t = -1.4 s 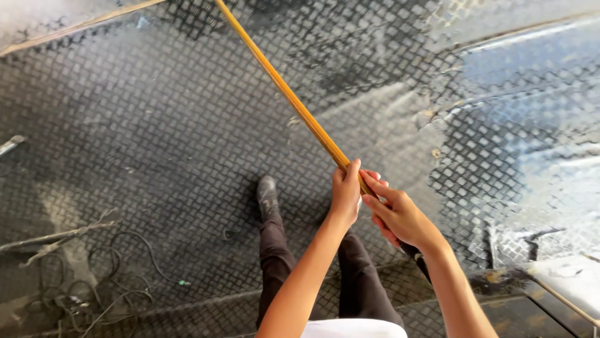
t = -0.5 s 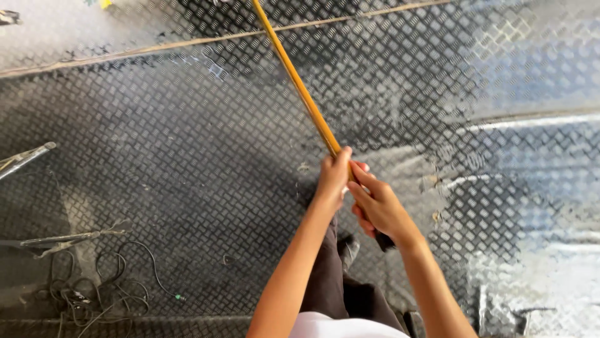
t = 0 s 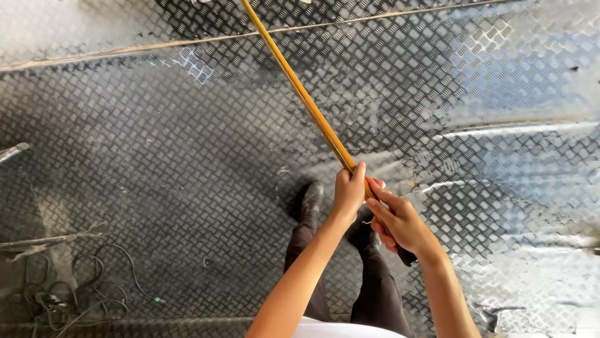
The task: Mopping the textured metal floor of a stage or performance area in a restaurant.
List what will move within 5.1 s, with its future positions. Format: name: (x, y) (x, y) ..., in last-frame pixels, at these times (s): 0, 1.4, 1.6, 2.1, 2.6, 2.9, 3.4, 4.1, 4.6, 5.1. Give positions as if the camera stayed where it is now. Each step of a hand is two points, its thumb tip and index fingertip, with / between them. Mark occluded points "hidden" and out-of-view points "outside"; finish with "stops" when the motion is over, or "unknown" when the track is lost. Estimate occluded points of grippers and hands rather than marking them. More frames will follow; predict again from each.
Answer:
mop with a wooden handle and green head: (300, 90) (251, 260) (236, 248) (151, 182) (157, 192) (161, 247) (154, 302) (59, 220) (46, 223) (71, 254)
left hand: (362, 164)/(368, 173) (335, 278)/(345, 280) (308, 259)/(319, 259) (226, 188)/(240, 186) (227, 203)/(238, 201) (234, 263)/(244, 264) (232, 317)/(243, 317) (133, 225)/(145, 223) (122, 232)/(141, 234) (150, 267)/(167, 273)
right hand: (370, 201)/(363, 183) outside/(342, 308) (324, 314)/(314, 285) (226, 225)/(222, 206) (231, 239)/(227, 220) (235, 314)/(231, 287) outside (116, 265)/(116, 242) (105, 276)/(108, 250) (135, 323)/(139, 293)

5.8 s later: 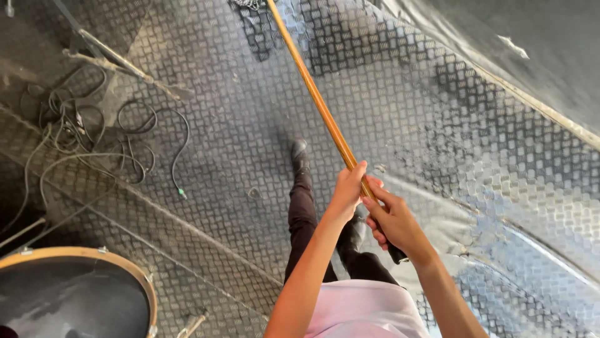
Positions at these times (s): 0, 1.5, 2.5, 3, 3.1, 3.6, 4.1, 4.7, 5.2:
mop with a wooden handle and green head: (318, 99) (308, 55) outside outside outside outside outside outside outside
left hand: (362, 163)/(366, 176) (356, 123)/(365, 141) (348, 63)/(354, 79) outside outside outside outside outside outside
right hand: (365, 200)/(363, 182) (357, 153)/(355, 136) (338, 80)/(344, 62) outside outside outside outside outside outside

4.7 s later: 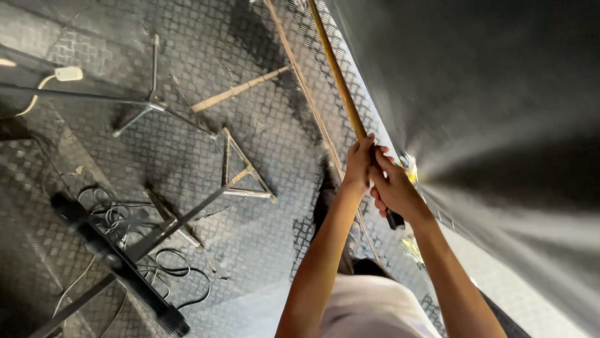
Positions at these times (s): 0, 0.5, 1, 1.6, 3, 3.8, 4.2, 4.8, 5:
mop with a wooden handle and green head: (337, 73) outside outside outside outside outside outside outside outside
left hand: (370, 138)/(375, 143) outside/(317, 4) outside outside outside outside outside outside outside
right hand: (370, 168)/(363, 161) outside outside outside outside outside outside outside outside

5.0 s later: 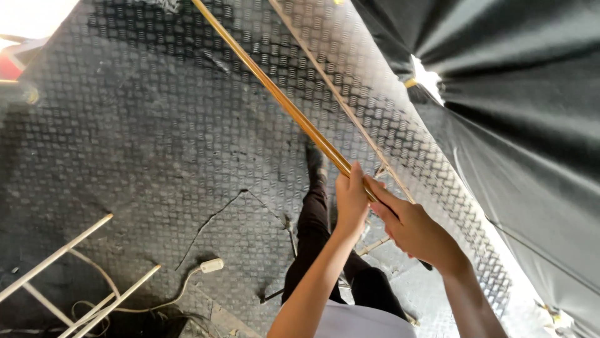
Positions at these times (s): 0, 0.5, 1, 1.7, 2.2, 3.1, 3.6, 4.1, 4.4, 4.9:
mop with a wooden handle and green head: (284, 101) (365, 178) (304, 96) (273, 36) (349, 151) (269, 25) outside (329, 90) (372, 171) (355, 107)
left hand: (356, 164)/(365, 176) (418, 234)/(423, 246) (357, 155)/(362, 166) (335, 107)/(339, 120) (397, 216)/(403, 234) (321, 96)/(325, 110) (322, 81)/(329, 94) (376, 165)/(379, 182) (408, 240)/(412, 253) (387, 172)/(390, 188)
right hand: (370, 204)/(366, 177) (435, 292)/(428, 258) (367, 198)/(362, 167) (347, 137)/(343, 113) (412, 270)/(409, 240) (326, 130)/(325, 99) (329, 106)/(327, 82) (388, 215)/(384, 186) (423, 301)/(421, 267) (397, 223)/(396, 192)

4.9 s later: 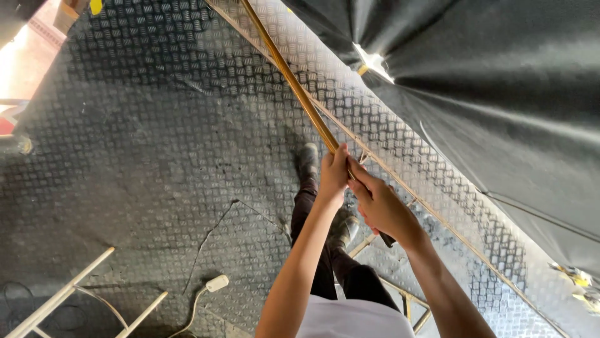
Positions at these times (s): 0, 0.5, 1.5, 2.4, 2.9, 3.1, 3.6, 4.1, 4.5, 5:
mop with a wooden handle and green head: (293, 84) outside (381, 119) outside outside (339, 43) (395, 203) (330, 154) (262, 92) (313, 107)
left hand: (344, 143)/(350, 158) (309, 16)/(318, 37) (435, 188)/(439, 204) outside/(370, 0) (364, 40)/(372, 59) (391, 107)/(399, 119) (436, 234)/(444, 246) (390, 191)/(399, 200) (325, 132)/(338, 145) (382, 151)/(392, 165)
right hand: (351, 184)/(348, 156) (308, 36)/(303, 20) (456, 234)/(448, 208) outside (381, 56)/(372, 35) (416, 139)/(406, 116) (474, 294)/(458, 262) (418, 234)/(404, 209) (343, 163)/(331, 141) (411, 190)/(399, 163)

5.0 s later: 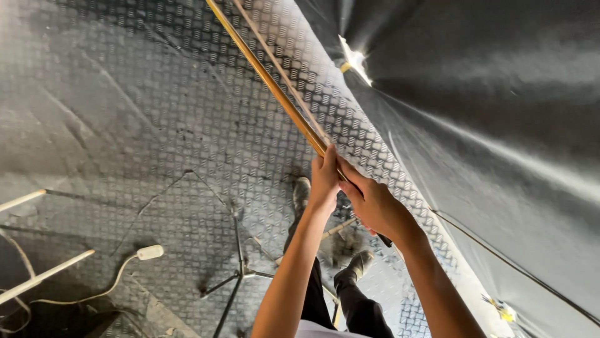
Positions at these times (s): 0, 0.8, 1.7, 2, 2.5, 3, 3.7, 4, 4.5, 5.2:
mop with a wooden handle and green head: (267, 79) (387, 234) (326, 55) (344, 79) (423, 219) (434, 210) (409, 104) (425, 159) (463, 305) (414, 222)
left hand: (332, 145)/(339, 163) (424, 281)/(430, 301) (358, 125)/(366, 139) (378, 148)/(382, 165) (450, 266)/(448, 276) (461, 254)/(463, 267) (434, 158)/(438, 173) (450, 208)/(451, 223) outside (438, 255)/(440, 271)
right hand: (342, 185)/(340, 157) outside/(436, 311) (374, 159)/(369, 136) (397, 189)/(392, 163) (477, 337)/(468, 305) (485, 319)/(474, 286) (458, 201)/(447, 175) (478, 264)/(468, 234) outside (472, 321)/(460, 290)

